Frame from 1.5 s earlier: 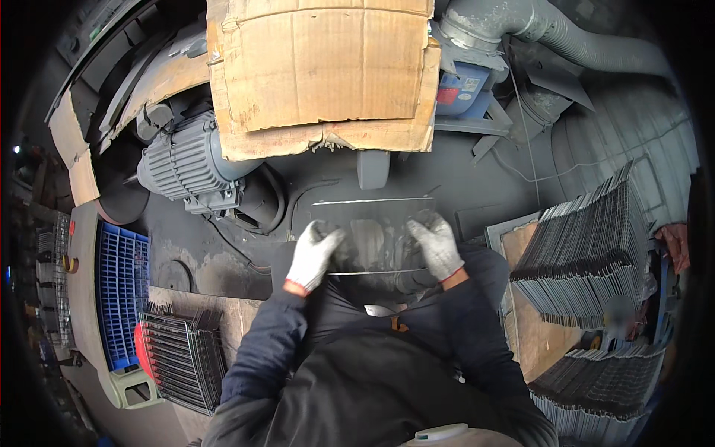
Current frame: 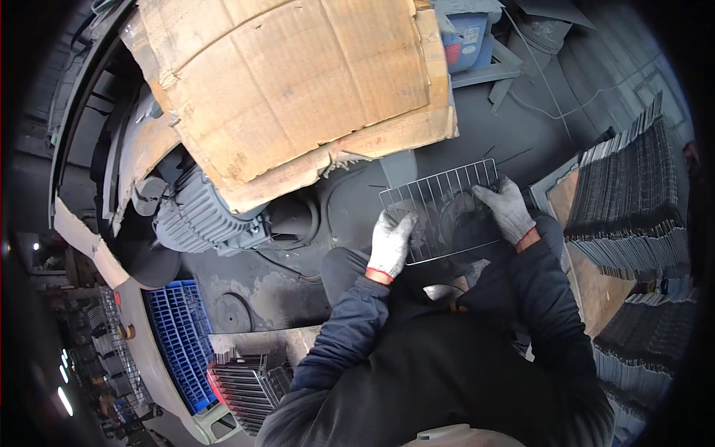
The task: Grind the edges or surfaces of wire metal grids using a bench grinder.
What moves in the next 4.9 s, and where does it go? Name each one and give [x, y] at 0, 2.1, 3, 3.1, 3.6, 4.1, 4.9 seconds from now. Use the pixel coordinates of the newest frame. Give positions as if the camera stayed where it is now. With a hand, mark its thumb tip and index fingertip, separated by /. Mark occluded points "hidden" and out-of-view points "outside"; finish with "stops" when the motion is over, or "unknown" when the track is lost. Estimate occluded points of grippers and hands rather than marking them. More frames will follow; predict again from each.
wire metal grid: [442, 212] [450, 236] [455, 209] [450, 208] [449, 210] [429, 222] [356, 286]
left hand: [409, 216]/[404, 213] [398, 274]/[350, 269] [424, 214]/[416, 210] [414, 212]/[408, 210] [414, 216]/[409, 209] [388, 221]/[392, 217] [314, 303]/[309, 296]
right hand: [472, 190]/[470, 181] [509, 229]/[515, 215] [491, 188]/[486, 181] [479, 188]/[475, 183] [481, 194]/[477, 189] [475, 208]/[466, 198] [397, 258]/[391, 255]

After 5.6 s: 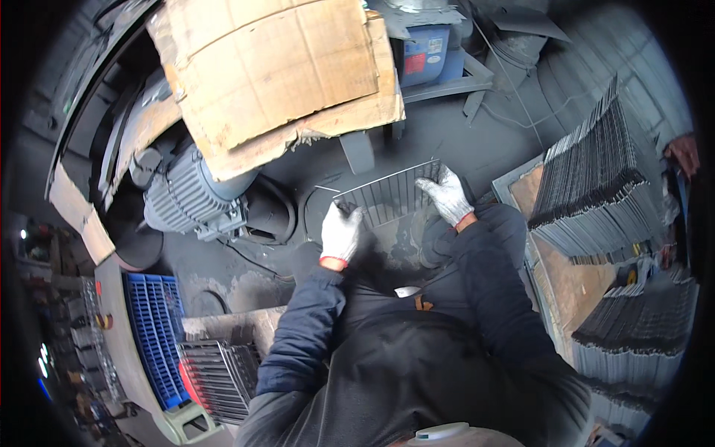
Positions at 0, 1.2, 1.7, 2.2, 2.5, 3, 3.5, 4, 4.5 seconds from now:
wire metal grid: [389, 196] hidden [638, 147] hidden hidden hidden hidden hidden hidden
wire metal grid: hidden hidden hidden hidden [344, 256] [403, 196] [407, 195] [411, 196] [389, 209]
left hand: [360, 210]/[348, 209] [191, 390]/[199, 382] unknown

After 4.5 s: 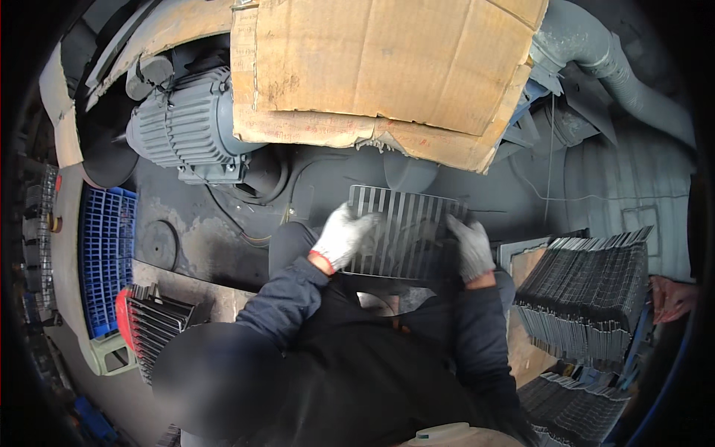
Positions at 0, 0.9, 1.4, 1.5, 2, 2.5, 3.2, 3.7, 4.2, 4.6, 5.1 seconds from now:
wire metal grid: [406, 234] [361, 227] [468, 269] [451, 269] [420, 266] [384, 227] [482, 284] [423, 300] [408, 248] [427, 235] [414, 229]
left hand: [376, 216]/[371, 210] [328, 215]/[333, 217] [424, 255]/[420, 244] [405, 263]/[392, 250] [365, 268]/[360, 255] [347, 208]/[349, 211] [439, 270]/[448, 252] [404, 312]/[416, 288] [369, 241]/[360, 232] [400, 217]/[390, 211] [381, 213]/[372, 204]
right hand: [448, 216]/[446, 211] [410, 225]/[407, 223] [506, 282]/[515, 267] [490, 284]/[502, 274] [467, 270]/[475, 258] [431, 222]/[428, 221] [549, 289]/[549, 264] [458, 301]/[462, 280] [479, 270]/[502, 250] [468, 226]/[470, 216] [454, 221]/[458, 212]

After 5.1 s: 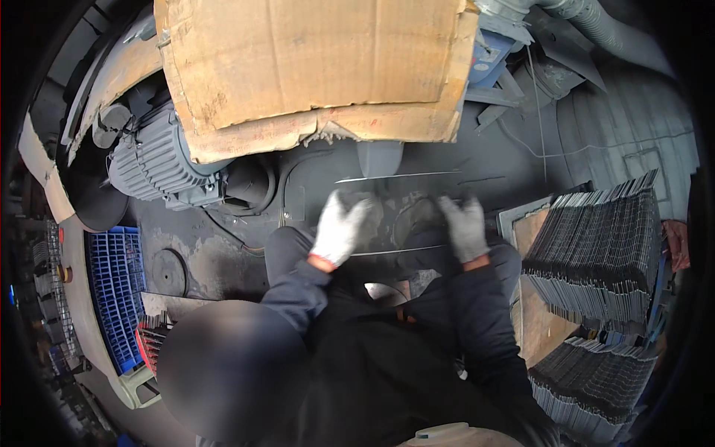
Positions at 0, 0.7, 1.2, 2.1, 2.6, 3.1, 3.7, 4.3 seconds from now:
wire metal grid: [400, 213] [416, 224] [443, 220] [339, 260] [377, 199] [394, 225] [299, 250] [344, 267]
left hand: [363, 203]/[353, 196] [373, 197]/[381, 196] [395, 191]/[409, 195] [276, 251]/[286, 250] [323, 189]/[330, 192] [344, 210]/[355, 211] [244, 250]/[253, 247] [284, 262]/[294, 246]
right hand: [441, 198]/[443, 188] [473, 209]/[464, 194] [504, 212]/[497, 197] [391, 242]/[382, 227] [438, 197]/[431, 180] [457, 217]/[447, 211] [353, 221]/[341, 215] [402, 246]/[385, 236]

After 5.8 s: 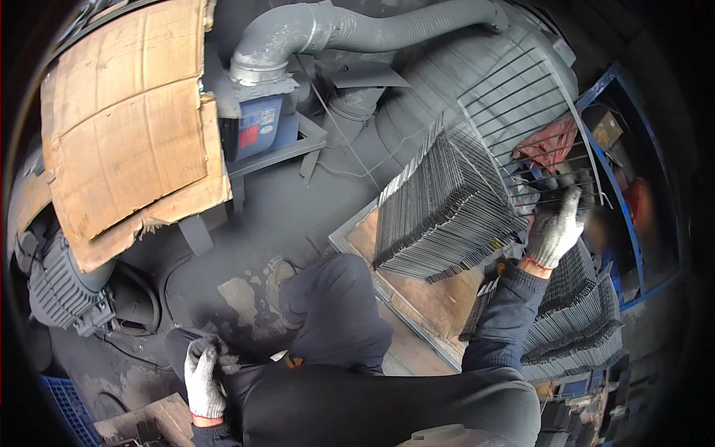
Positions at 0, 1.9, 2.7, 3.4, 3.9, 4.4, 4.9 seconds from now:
wire metal grid: [527, 132] [478, 157] [494, 168] [494, 168] hidden hidden hidden
left hand: [210, 347]/[212, 342] [454, 108]/[446, 109] [471, 138]/[455, 115] [459, 146]/[456, 141] [411, 147]/[412, 134] [189, 341]/[179, 322] unknown
right hand: [575, 190]/[580, 172] [537, 161]/[519, 161] [546, 200]/[516, 174] [499, 194]/[503, 172] [540, 231]/[530, 211] [357, 328]/[363, 316] [294, 383]/[289, 372]

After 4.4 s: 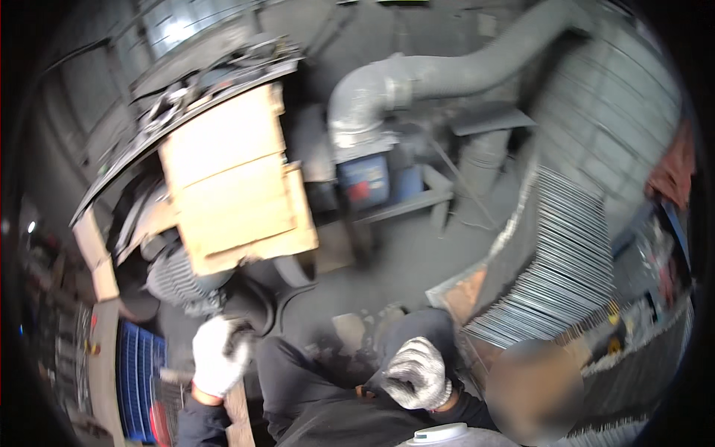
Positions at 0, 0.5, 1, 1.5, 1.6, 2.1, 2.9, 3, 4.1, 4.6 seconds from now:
wire metal grid: hidden [180, 413] [168, 410] [270, 341] [296, 329] [316, 314] [345, 310] [335, 316] [349, 318] [328, 287]
left hand: [245, 341]/[240, 326] [163, 437]/[151, 431] [138, 422]/[136, 421] [220, 340]/[202, 329] [261, 329]/[249, 320] [294, 313]/[289, 308] [315, 308]/[312, 307] [306, 312]/[304, 312] [317, 309]/[324, 302] [269, 322]/[247, 311]
right hand: [384, 382]/[391, 374] [314, 404]/[314, 395] [309, 392]/[312, 383] [301, 328]/[303, 323] [327, 316]/[330, 310] [338, 292]/[338, 284] [363, 288]/[362, 283] [355, 291]/[355, 290] [393, 298]/[399, 278] [348, 309]/[352, 295]

